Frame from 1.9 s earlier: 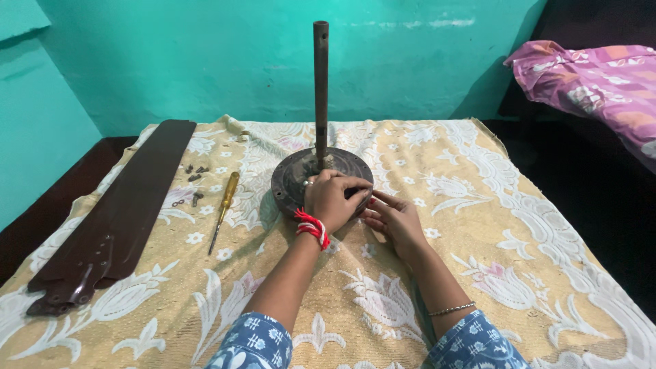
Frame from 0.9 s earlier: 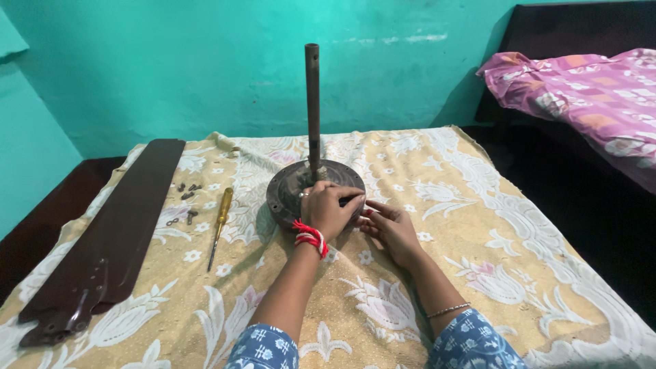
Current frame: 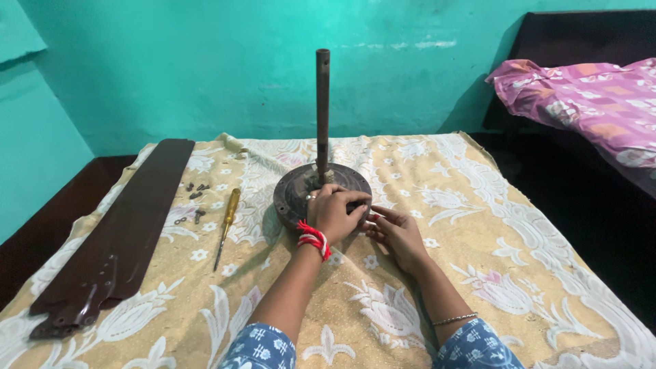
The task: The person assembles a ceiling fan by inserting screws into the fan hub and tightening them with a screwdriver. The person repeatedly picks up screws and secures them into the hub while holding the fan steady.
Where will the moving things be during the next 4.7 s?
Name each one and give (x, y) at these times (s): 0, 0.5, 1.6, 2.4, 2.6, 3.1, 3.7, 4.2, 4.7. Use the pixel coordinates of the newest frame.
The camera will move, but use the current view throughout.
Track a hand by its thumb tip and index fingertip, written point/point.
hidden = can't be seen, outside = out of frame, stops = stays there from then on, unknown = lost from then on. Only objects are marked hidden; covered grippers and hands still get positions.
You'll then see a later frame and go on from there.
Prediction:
yellow-handled screwdriver: (229, 220) (229, 220) hidden (227, 207) (223, 199) (251, 166) (364, 149) (363, 151) (371, 152)
left hand: (366, 209)/(367, 200) (364, 207)/(367, 202) (237, 203)/(231, 196) (229, 210)/(222, 210) (225, 207)/(220, 207) (258, 183)/(259, 181) (371, 156)/(360, 134) (367, 160)/(361, 137) (373, 161)/(362, 114)
right hand: (377, 217)/(369, 209) (377, 219)/(369, 209) (378, 211)/(377, 201) (364, 209)/(363, 200) stops

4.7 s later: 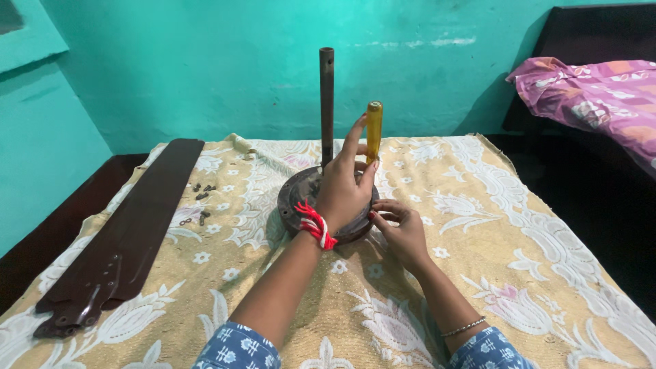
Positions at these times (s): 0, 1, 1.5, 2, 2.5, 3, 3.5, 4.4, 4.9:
yellow-handled screwdriver: (372, 156) (373, 156) (370, 156) (376, 150) (382, 141) (384, 136) (377, 132) (387, 133) (376, 127)
left hand: (375, 166)/(364, 117) (376, 165)/(366, 113) (374, 165)/(361, 113) (396, 147)/(373, 100) (394, 142)/(391, 94) (397, 136)/(403, 92) (391, 130)/(387, 94) (402, 125)/(409, 96) (390, 120)/(384, 98)

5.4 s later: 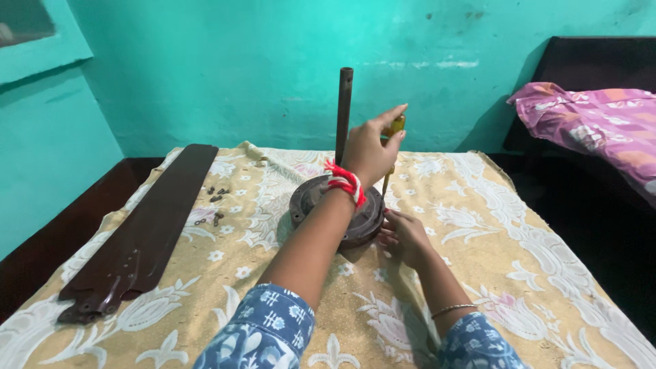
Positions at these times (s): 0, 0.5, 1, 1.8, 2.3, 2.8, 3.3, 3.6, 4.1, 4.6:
yellow-handled screwdriver: (392, 149) (390, 139) (387, 130) (396, 137) (391, 133) (394, 133) (388, 144) (392, 139) (393, 142) (384, 164)
left hand: (409, 130)/(411, 99) (409, 129)/(397, 114) (398, 120)/(400, 107) (407, 135)/(409, 107) (401, 135)/(396, 113) (404, 133)/(403, 104) (406, 128)/(402, 117) (410, 131)/(402, 117) (412, 134)/(406, 116) (396, 127)/(398, 111)
right hand: (389, 212)/(381, 213) (388, 214)/(383, 222) (383, 213)/(379, 230) stops

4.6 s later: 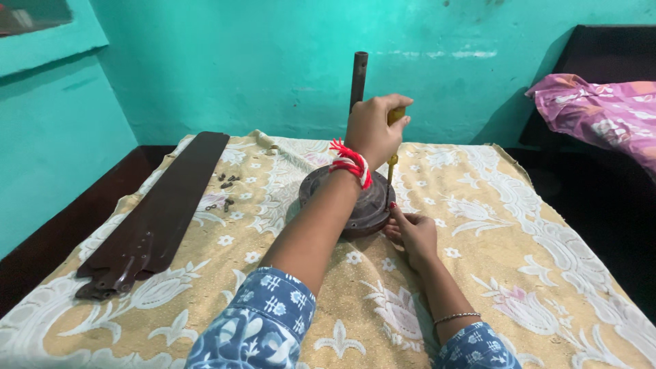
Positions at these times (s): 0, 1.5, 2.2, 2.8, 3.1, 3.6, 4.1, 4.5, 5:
dark brown fan motor hub with downrod: (324, 183) (340, 185) (343, 184) (344, 184) (344, 185) (344, 186) (345, 186) (341, 182) (348, 188)
yellow-handled screwdriver: (394, 154) (383, 116) (393, 118) (394, 114) (391, 118) (392, 117) (395, 119) (401, 147) (404, 126)
left hand: (407, 117)/(409, 100) (396, 112)/(386, 110) (405, 112)/(395, 109) (406, 111)/(396, 108) (405, 113)/(396, 111) (404, 108)/(395, 114) (410, 101)/(403, 130) (429, 108)/(412, 133) (414, 108)/(416, 136)

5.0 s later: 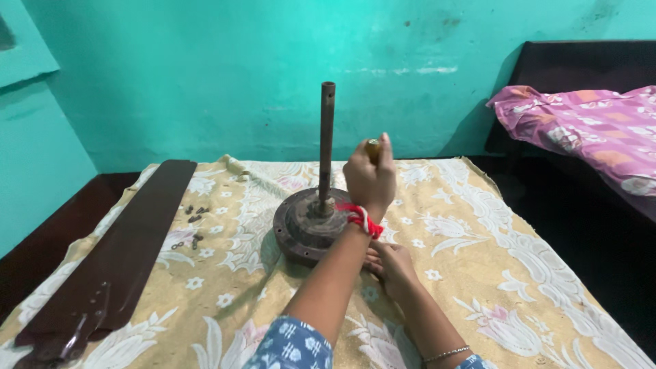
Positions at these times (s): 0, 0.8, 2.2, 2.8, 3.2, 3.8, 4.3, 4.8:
dark brown fan motor hub with downrod: (323, 214) (312, 203) (323, 214) stops
yellow-handled screwdriver: (373, 154) (351, 172) (318, 151) (226, 248) (208, 257) (229, 262) stops
left hand: (382, 136)/(385, 163) (366, 143)/(359, 168) (332, 125)/(338, 159) (289, 265)/(263, 270) (285, 260)/(261, 267) (274, 216)/(275, 230) (278, 215)/(284, 238) (280, 220)/(283, 242)
right hand: (368, 240)/(365, 247) (367, 236)/(362, 245) (366, 235)/(358, 243) (367, 239)/(358, 246) (372, 236)/(363, 247) (389, 232)/(370, 231) (386, 231)/(383, 224) (357, 247)/(355, 251)

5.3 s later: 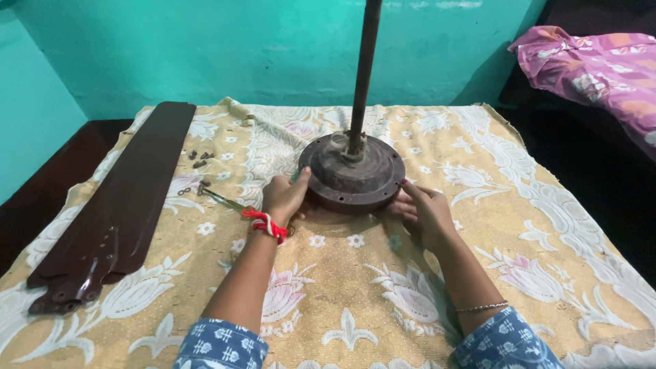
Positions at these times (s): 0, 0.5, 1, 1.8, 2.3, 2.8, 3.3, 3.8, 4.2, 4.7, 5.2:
yellow-handled screwdriver: (245, 210) (245, 210) (245, 210) (245, 210) (245, 210) (245, 210) (245, 210) (245, 210) (245, 210) (245, 210) (268, 214)
left hand: (307, 170)/(303, 199) (311, 173)/(310, 189) (310, 171)/(314, 185) (305, 171)/(309, 185) (307, 173)/(307, 180) (323, 177)/(326, 186) (320, 170)/(302, 154) (318, 168)/(315, 157) (318, 170)/(317, 160) (280, 170)/(271, 179) (261, 207)/(276, 202)
right hand: (403, 186)/(398, 192) (399, 193)/(394, 187) (400, 184)/(392, 187) (404, 189)/(394, 193) (400, 187)/(393, 200) (397, 187)/(390, 200) (401, 193)/(392, 192) (398, 192)/(391, 189) (396, 197)/(392, 193) (395, 189)/(388, 201) (393, 190)/(387, 203)

